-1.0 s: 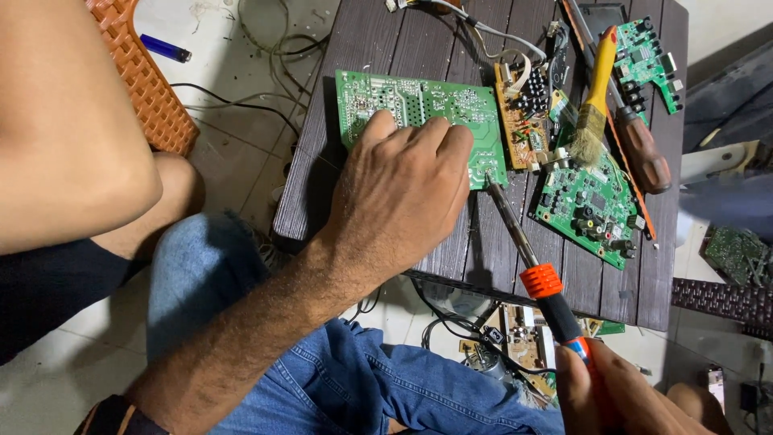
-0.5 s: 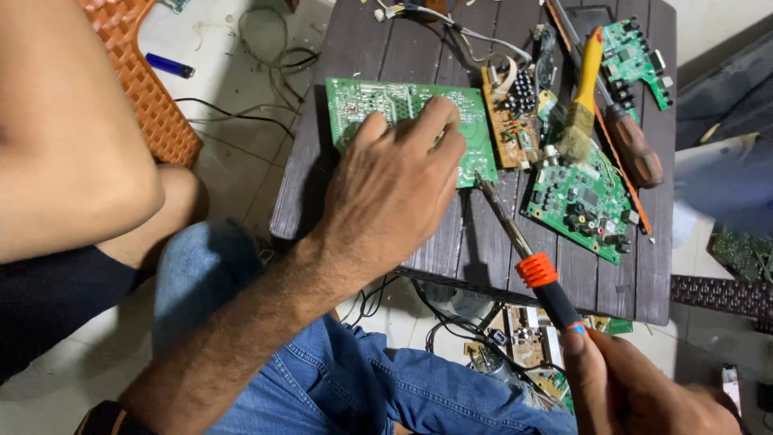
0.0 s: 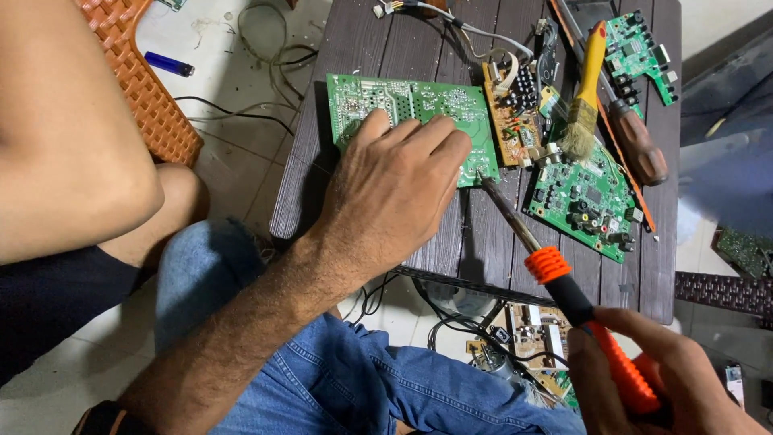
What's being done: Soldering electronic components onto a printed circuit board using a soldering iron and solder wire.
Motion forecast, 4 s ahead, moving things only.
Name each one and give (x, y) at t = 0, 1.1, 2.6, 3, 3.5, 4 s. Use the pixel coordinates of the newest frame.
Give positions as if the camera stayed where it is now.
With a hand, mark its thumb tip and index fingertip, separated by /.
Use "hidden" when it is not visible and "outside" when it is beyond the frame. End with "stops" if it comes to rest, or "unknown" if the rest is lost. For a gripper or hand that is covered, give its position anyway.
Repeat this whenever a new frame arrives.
soldering iron with orange and black handle: (550, 267) (557, 258) (742, 379) (599, 300) (563, 290) (558, 295)
left hand: (452, 166)/(449, 161) (450, 157)/(449, 165) (464, 177)/(465, 183) (463, 175)/(462, 179) (458, 168)/(453, 168) (457, 168)/(454, 162)
right hand: (583, 343)/(611, 314) (609, 323)/(617, 319) outside/(772, 346) (639, 344)/(634, 298) (597, 326)/(602, 302) (591, 332)/(588, 300)

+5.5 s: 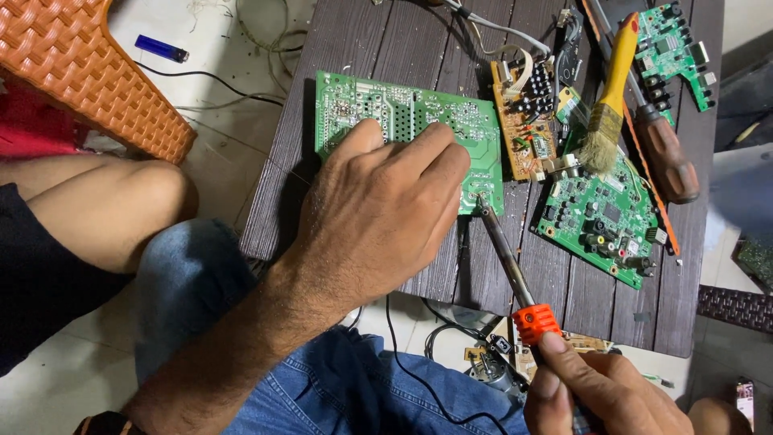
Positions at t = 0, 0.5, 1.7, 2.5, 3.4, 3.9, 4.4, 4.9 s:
soldering iron with orange and black handle: (536, 324) (526, 317) (547, 327) (533, 323) (523, 324) (500, 329) (501, 335) (511, 327)
left hand: (449, 175)/(442, 177) (447, 172)/(440, 177) (449, 176)/(445, 171) (446, 179)/(439, 169) (441, 175)/(437, 158) (440, 177)/(437, 165) (441, 180)/(440, 161) (441, 177)/(435, 166)
right hand: (558, 363)/(557, 345) (538, 371)/(539, 347) (571, 378)/(565, 345) (556, 371)/(546, 346) (535, 377)/(538, 351) (493, 359)/(488, 349) (482, 374)/(471, 361) (503, 372)/(489, 356)

